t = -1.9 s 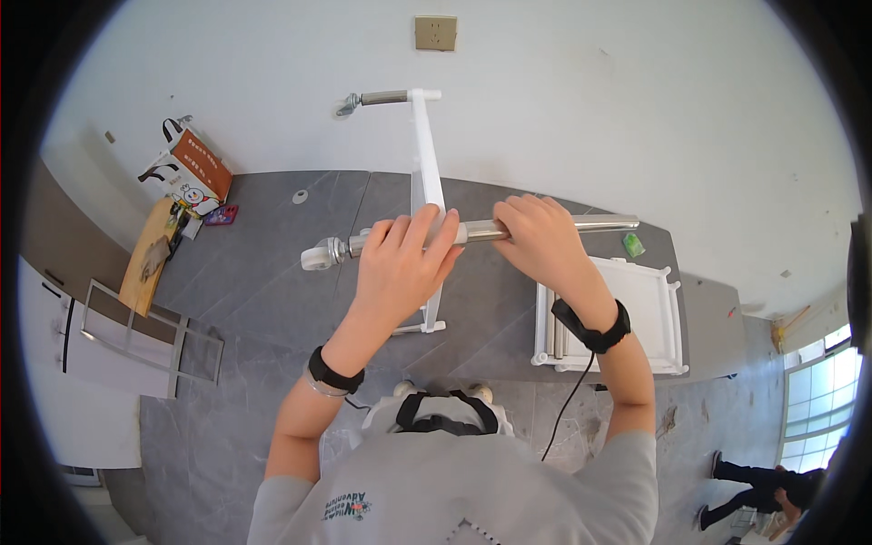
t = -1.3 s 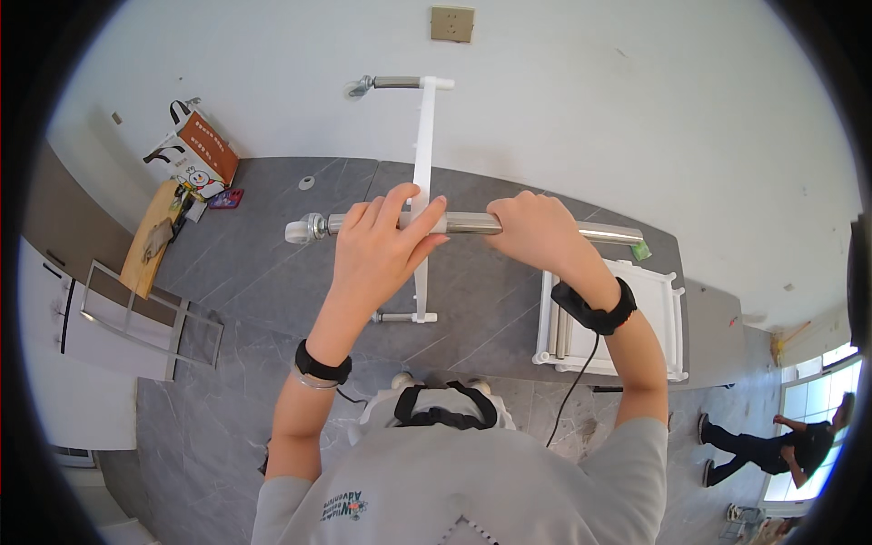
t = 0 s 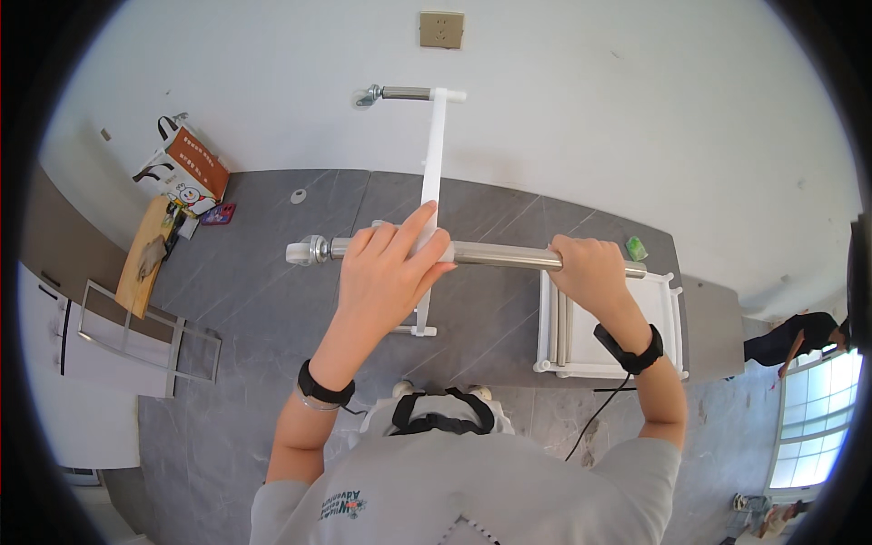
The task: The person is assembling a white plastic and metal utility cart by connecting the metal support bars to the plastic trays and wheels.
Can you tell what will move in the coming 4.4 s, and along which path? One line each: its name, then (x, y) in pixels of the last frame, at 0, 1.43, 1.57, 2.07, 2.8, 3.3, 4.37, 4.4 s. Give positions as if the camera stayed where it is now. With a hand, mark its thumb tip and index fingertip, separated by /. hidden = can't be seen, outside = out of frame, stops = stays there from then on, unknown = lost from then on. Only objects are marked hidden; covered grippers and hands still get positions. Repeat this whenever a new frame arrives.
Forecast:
white plastic cart tray: (432, 198) (438, 196) (442, 196) (442, 192) (458, 199) (443, 207) (373, 247) (372, 247)
long metal tube: (550, 259) (553, 252) (554, 252) (565, 245) (606, 291) (572, 314) stops
short metal tube: (405, 330) hidden hidden (418, 316) (438, 308) (438, 310) hidden hidden
caster wheel: hidden hidden hidden hidden hidden (416, 304) (460, 300) (459, 300)
short metal leg with caster wheel: (331, 248) (339, 248) (340, 248) (338, 245) (344, 241) (325, 254) (290, 327) (293, 327)
left hand: (448, 264)/(437, 241) (457, 264)/(446, 241) (459, 263)/(448, 239) (456, 263)/(446, 237) (450, 257)/(445, 231) (417, 261)/(422, 216) (269, 302)/(263, 292) (271, 302)/(265, 292)
right hand: (551, 257)/(560, 258) (577, 232)/(584, 254) (577, 237)/(582, 252) (572, 246)/(585, 252) (598, 297)/(610, 288) (576, 310)/(582, 304) (463, 292)/(469, 281) (464, 291)/(470, 280)

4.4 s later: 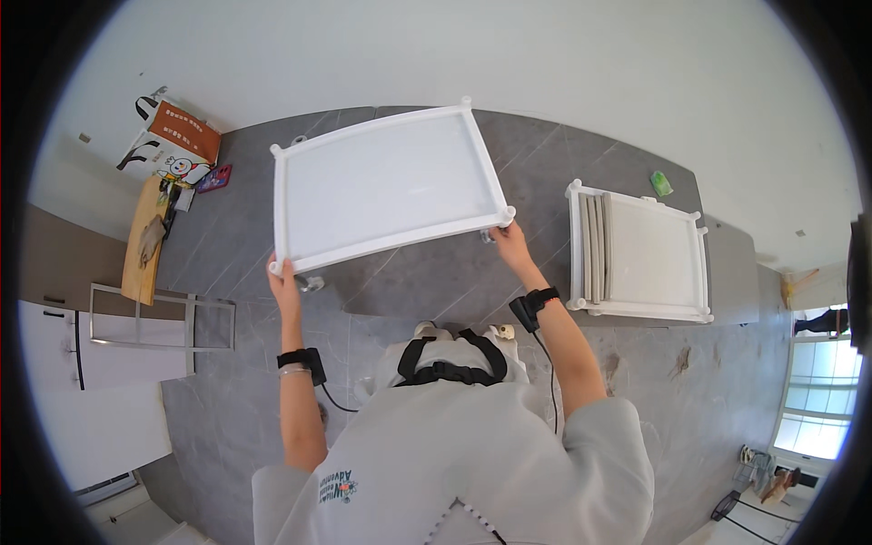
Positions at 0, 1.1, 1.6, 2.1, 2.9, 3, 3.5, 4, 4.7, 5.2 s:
white plastic cart tray: (388, 187) (447, 143) (452, 101) (453, 107) (457, 119) (451, 117) (454, 119) (452, 115) (454, 114) (445, 139)
short metal tube: hidden (515, 156) (546, 149) (531, 157) (535, 171) (530, 173) (546, 169) (536, 173) (611, 164) (573, 235)
caster wheel: (486, 237) (589, 142) (596, 144) (603, 146) (609, 154) (605, 157) (620, 164) (626, 176) hidden hidden
short metal leg with caster wheel: (309, 283) (484, 257) (500, 256) (517, 256) (526, 254) (526, 249) (527, 234) (529, 230) (536, 225) (554, 246)
left hand: (283, 261)/(276, 251) (387, 208)/(368, 179) (510, 168)/(508, 127) (510, 175)/(505, 143) (505, 183)/(509, 153) (507, 183)/(506, 154) (502, 184)/(504, 153) (497, 183)/(507, 152) (493, 180)/(502, 149) (560, 255)/(577, 231)
right hand: (489, 226)/(495, 215) (507, 155)/(504, 145) (521, 163)/(539, 150) (510, 173)/(527, 162) (519, 185)/(532, 173) (520, 194)/(533, 181) (529, 153)/(538, 159) (540, 174)/(550, 172) (597, 171)/(611, 162) (561, 247)/(569, 218)

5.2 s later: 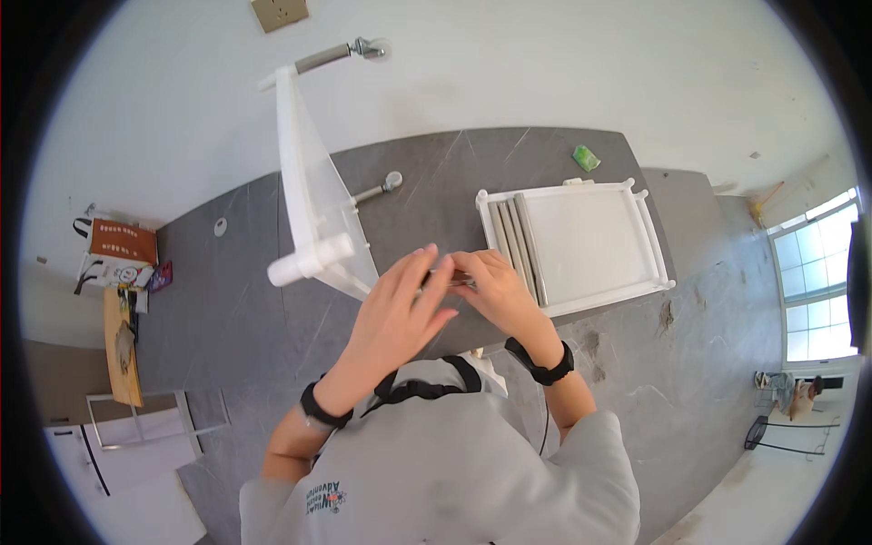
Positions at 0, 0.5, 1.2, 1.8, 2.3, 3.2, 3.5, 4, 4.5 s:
short metal tube: (456, 278) (483, 296) (522, 284) stops
caster wheel: hidden (531, 284) (560, 283) (561, 279) (559, 277) (556, 271) stops
short metal leg with caster wheel: (429, 298) (453, 298) stops
left hand: (442, 306)/(448, 282) (480, 313)/(478, 289) (516, 286)/(525, 276) (531, 294)/(540, 273) (535, 297)/(547, 268) (531, 287)/(548, 259) (530, 287)/(549, 254) (525, 289)/(542, 256) (524, 293)/(543, 258)
right hand: (455, 287)/(452, 257) (529, 295)/(533, 265) (544, 287)/(550, 278) (548, 272)/(556, 275) (549, 272)/(558, 275) (548, 264)/(556, 269) (548, 265)/(556, 271) (545, 266)/(552, 272) (542, 268)/(549, 273)

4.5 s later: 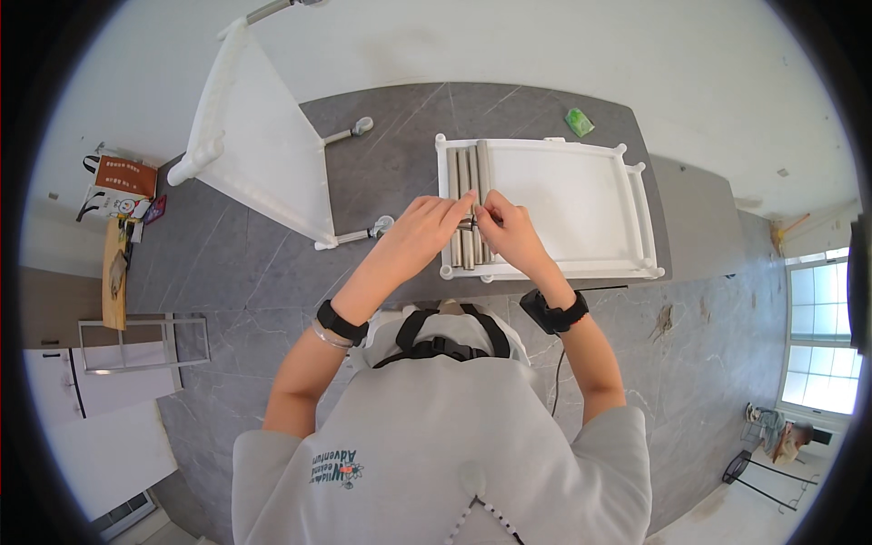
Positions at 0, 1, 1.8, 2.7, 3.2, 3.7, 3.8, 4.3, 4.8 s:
short metal tube: (454, 222) (453, 224) (450, 223) (453, 223) (454, 219) (458, 219) (458, 220) (456, 222) (435, 233)
caster wheel: (488, 221) (486, 223) (482, 221) (486, 220) (488, 217) (492, 218) (493, 218) (487, 222) (470, 238)
left hand: (452, 237)/(472, 197) (449, 243)/(464, 201) (452, 236)/(465, 196) (457, 240)/(470, 200) (454, 239)/(469, 194) (461, 237)/(475, 194) (460, 236)/(476, 197) (459, 240)/(472, 200) (448, 251)/(459, 216)
right hand: (477, 211)/(488, 220) (475, 216)/(486, 222) (472, 214)/(484, 221) (475, 212)/(487, 222) (473, 212)/(485, 219) (480, 210)/(491, 221) (481, 210)/(492, 221) (476, 214)/(487, 221) (465, 228)/(474, 236)

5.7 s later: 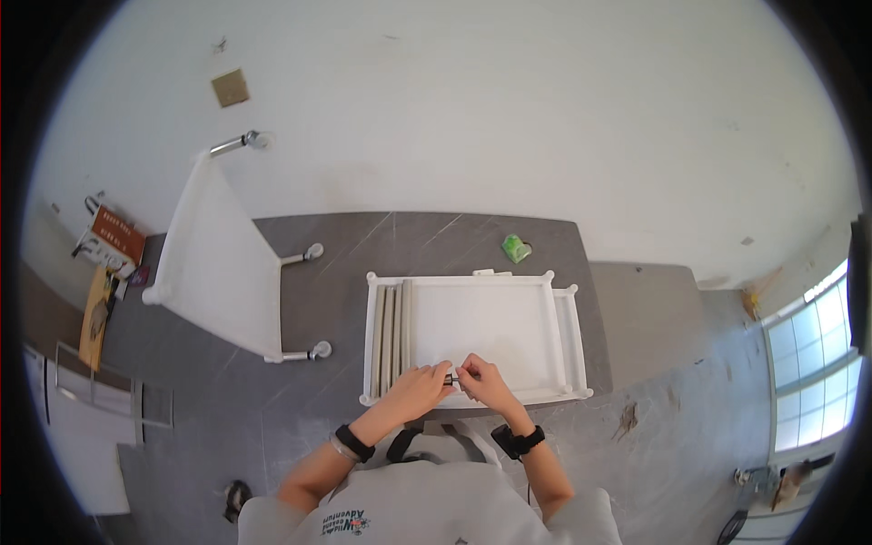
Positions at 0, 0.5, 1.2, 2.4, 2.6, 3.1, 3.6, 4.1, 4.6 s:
white plastic cart tray: (222, 266) (222, 266) (222, 266) (220, 268) (220, 269) (216, 264) (188, 281) (197, 298) (205, 301)
short metal tube: (439, 379) (447, 372) (427, 354) (412, 366) stops
caster wheel: (469, 380) (474, 364) (488, 364) (442, 380) stops
short metal leg with caster wheel: (308, 354) (308, 354) (308, 354) (308, 354) (308, 354) (305, 365) (285, 388) (276, 378) (286, 370)
left hand: (451, 392)/(445, 368) (453, 381)/(446, 364) (432, 362)/(423, 349) (277, 366)/(267, 351) (283, 360)/(276, 348) (270, 348)/(264, 346) (243, 350)/(239, 354) (239, 326)/(235, 345) (249, 336)/(236, 345)
right hand: (457, 372)/(464, 379) (462, 359)/(469, 363) (474, 346)/(481, 347) (376, 366)/(375, 360) (324, 377)/(324, 368) (289, 373)/(292, 367) (268, 396)/(274, 388) (256, 385)/(267, 378) (264, 374)/(269, 366)

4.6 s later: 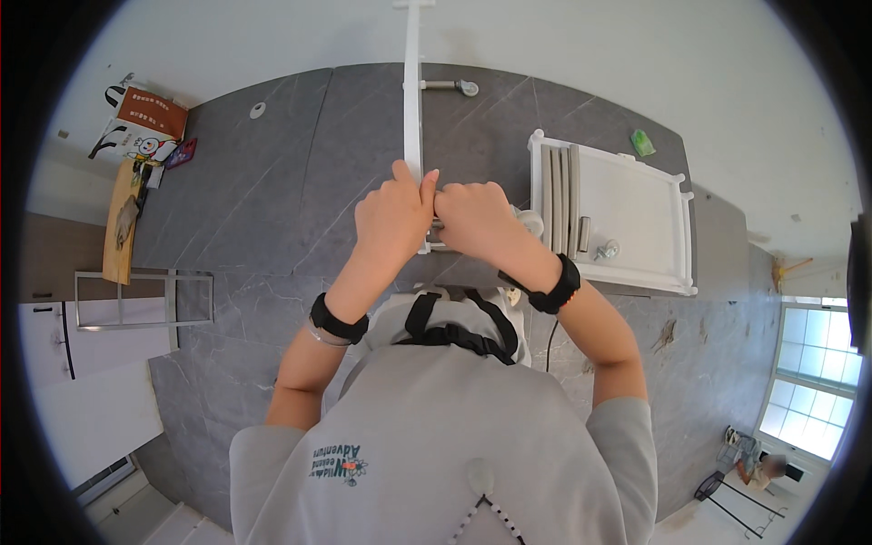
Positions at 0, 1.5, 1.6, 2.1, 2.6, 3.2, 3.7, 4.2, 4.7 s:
short metal leg with caster wheel: (488, 221) (486, 222) (486, 221) (492, 224) (496, 224) (488, 226) (574, 188) (541, 230) (631, 239)
left hand: (434, 177)/(402, 190) (428, 192)/(410, 186) (427, 192)/(407, 185) (432, 196)/(411, 189) (427, 196)/(408, 187) (430, 198)/(409, 190) (406, 190)/(385, 180) (531, 226)/(525, 191) (609, 227)/(604, 223)
right hand: (443, 227)/(448, 217) (472, 233)/(483, 223) (476, 243)/(490, 236) (475, 232)/(498, 225) (485, 223)/(501, 221) (454, 250)/(477, 240) (566, 201)/(573, 181) (532, 245)/(544, 217) (625, 255)/(632, 240)

